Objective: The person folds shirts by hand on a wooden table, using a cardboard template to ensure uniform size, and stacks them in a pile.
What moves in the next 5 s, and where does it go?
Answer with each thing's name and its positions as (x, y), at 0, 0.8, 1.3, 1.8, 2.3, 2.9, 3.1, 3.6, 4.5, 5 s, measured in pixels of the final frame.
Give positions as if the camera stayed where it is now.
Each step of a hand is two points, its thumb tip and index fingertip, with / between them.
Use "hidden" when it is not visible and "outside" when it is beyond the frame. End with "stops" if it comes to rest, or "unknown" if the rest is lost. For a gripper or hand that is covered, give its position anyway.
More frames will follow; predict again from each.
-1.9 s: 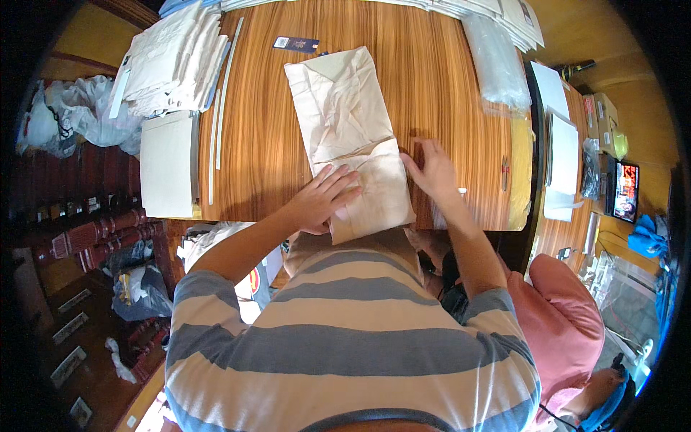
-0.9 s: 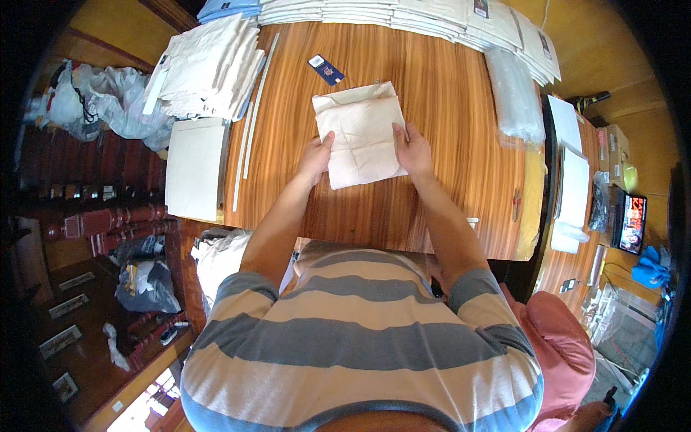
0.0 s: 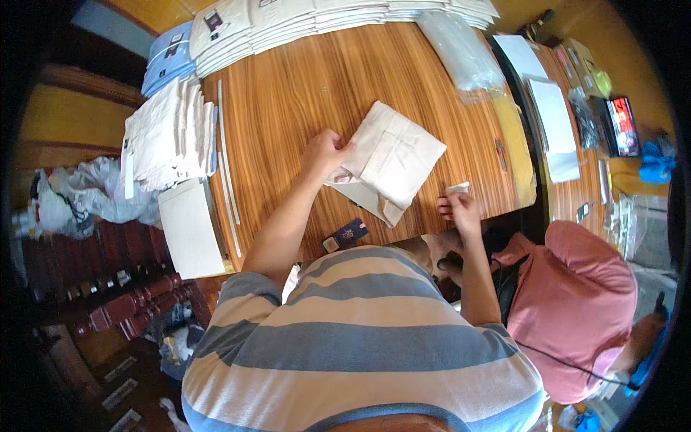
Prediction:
beige garment with navy hang tag: (391, 162) (385, 83) (354, 170) (355, 191) (355, 193) (354, 195) stops
left hand: (354, 148)/(335, 142) (333, 87)/(339, 89) (326, 195)/(327, 199) (321, 227)/(318, 227) (317, 241)/(316, 238) (317, 247)/(315, 243) (317, 255)/(316, 252) (364, 237)/(362, 203) (325, 244)/(322, 245) (322, 257)/(318, 254)
right hand: (447, 191)/(444, 195) (435, 84)/(425, 92) (389, 187)/(399, 193) (396, 223)/(399, 223) (400, 234)/(403, 227) (404, 239)/(405, 234) (405, 247)/(406, 242) (400, 245)/(406, 242) (401, 240)/(402, 238) (402, 252)/(404, 246)

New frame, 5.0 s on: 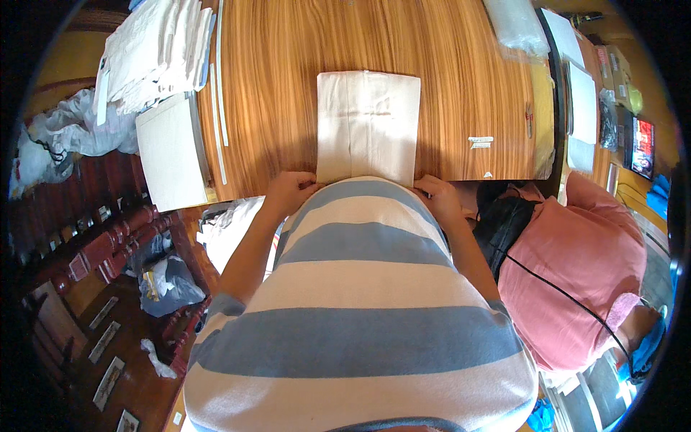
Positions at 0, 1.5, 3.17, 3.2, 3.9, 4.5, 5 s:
small thread snips: (529, 120) (500, 102) (398, 74) (398, 73) (398, 78) (392, 77) (379, 75)
left hand: (322, 186)/(316, 183) (351, 70)/(350, 66) (341, 85)/(339, 81) (349, 74)/(348, 68) (357, 74)/(353, 70) stops
right hand: (410, 192)/(414, 187) (493, 98)/(503, 99) (394, 79)/(402, 71) (393, 79)/(402, 71) (389, 83)/(397, 74) (387, 83)/(395, 74) (376, 84)/(382, 74)

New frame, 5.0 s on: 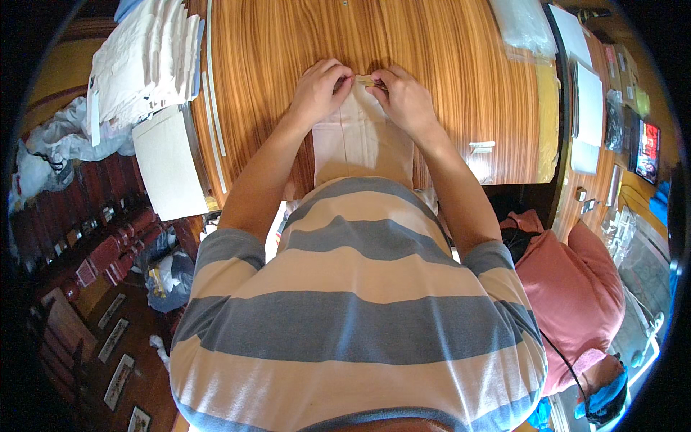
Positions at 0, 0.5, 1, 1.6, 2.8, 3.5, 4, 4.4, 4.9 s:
beige garment with navy hang tag: (363, 132) (364, 129) (363, 132) (365, 145) (267, 74) (134, 51) (118, 64) stops
small thread snips: (374, 82) (447, 84) (488, 118) (488, 118) (488, 118) hidden hidden hidden (481, 114)
left hand: (350, 79)/(348, 75) (336, 87)/(336, 76) (339, 193)/(352, 160) (327, 192)/(330, 164) (200, 78)/(196, 87) (95, 62)/(103, 72) (250, 225)/(243, 230) (341, 286)/(347, 283) (156, 237)/(155, 236)
right hand: (371, 89)/(378, 78) (441, 88)/(448, 82) (381, 185)/(363, 159) (406, 163)/(398, 146) (332, 78)/(339, 76) (153, 19)/(191, 23) (272, 224)/(280, 225) (260, 257)/(262, 253) (474, 103)/(489, 100)

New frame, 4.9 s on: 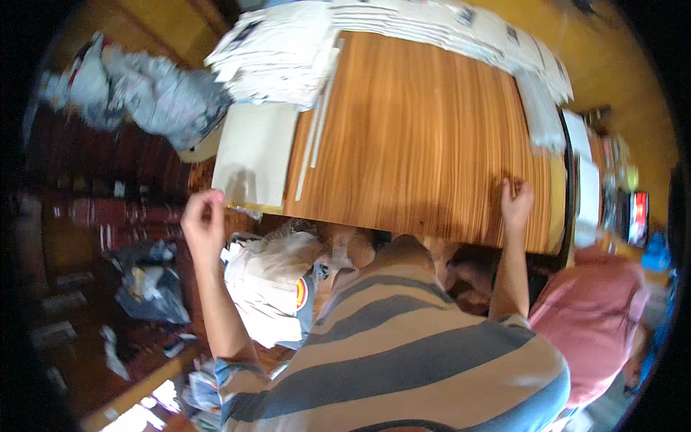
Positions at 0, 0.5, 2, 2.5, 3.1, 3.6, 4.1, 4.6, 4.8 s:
small thread snips: (512, 187) (512, 193) (291, 24) (334, 7) (346, 17) (333, 18) (324, 18) (299, 19) (296, 17)
left hand: (217, 198)/(217, 197) (261, 40)/(248, 39) (281, 26)/(277, 28) (178, 82)/(179, 90) (289, 33)/(282, 34) (281, 28)/(274, 30) (278, 29)/(273, 31) (277, 25)/(273, 26) (281, 23)/(277, 25)
right hand: (506, 180)/(516, 179) (507, 187)/(518, 188) (296, 37)/(305, 25) (333, 20)/(346, 10) (341, 26)/(355, 19) (328, 27)/(342, 20) (320, 28)/(332, 20) (299, 31)/(309, 21) (297, 27)/(308, 18)

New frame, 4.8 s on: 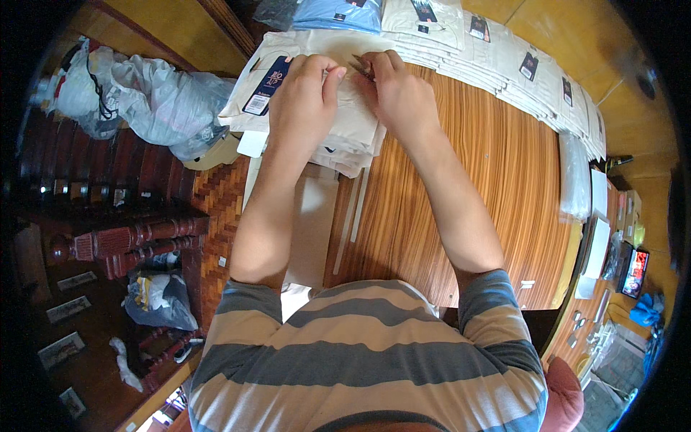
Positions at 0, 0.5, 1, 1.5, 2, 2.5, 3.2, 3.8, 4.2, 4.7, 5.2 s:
small thread snips: (364, 68) (376, 64) (368, 59) (371, 61) (371, 64) (369, 67) (401, 77) (417, 83) (423, 76) (441, 89) (430, 90)
left hand: (339, 70)/(330, 68) (337, 82)/(329, 79) (338, 82)/(331, 81) (333, 83)/(328, 78) (327, 84)/(325, 82) (326, 61)/(331, 63) (350, 60)/(348, 46) (354, 47)/(350, 39) (370, 59)/(370, 48) (381, 91)/(382, 77) (376, 49)/(371, 44)
right hand: (358, 76)/(373, 62) (362, 68)/(378, 58) (362, 66)/(373, 54) (364, 67)/(374, 56) (362, 69)/(372, 57) (360, 72)/(372, 61) (384, 80)/(397, 70) (397, 82)/(410, 72) (408, 76)/(416, 65) (425, 86)/(432, 79) (410, 83)/(421, 75)

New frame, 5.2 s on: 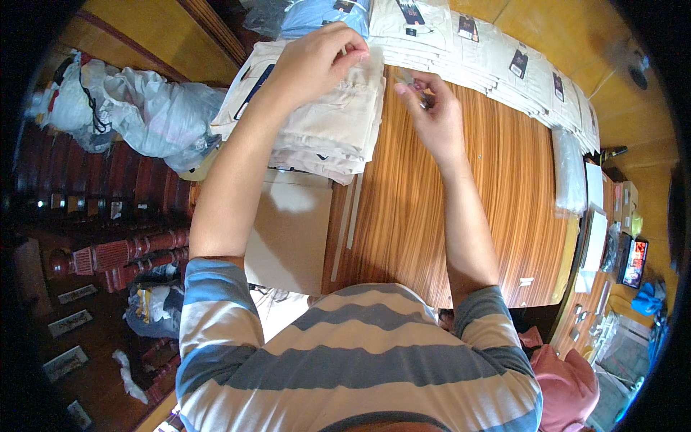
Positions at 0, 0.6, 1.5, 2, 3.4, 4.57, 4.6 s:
small thread snips: (418, 93) (364, 64) (356, 61) (362, 71) (441, 110) (384, 105) (393, 107)
left hand: (362, 55)/(357, 50) (360, 40)/(356, 35) (341, 78)/(341, 77) (335, 86)/(335, 83) (326, 113)/(319, 111) (313, 121)/(308, 117) (302, 125)/(297, 122)
right hand: (398, 88)/(409, 78) (349, 71)/(362, 59) (348, 67)/(359, 53) (354, 78)/(365, 64) (422, 106)/(434, 100) (374, 106)/(382, 93) (378, 106)/(386, 93)

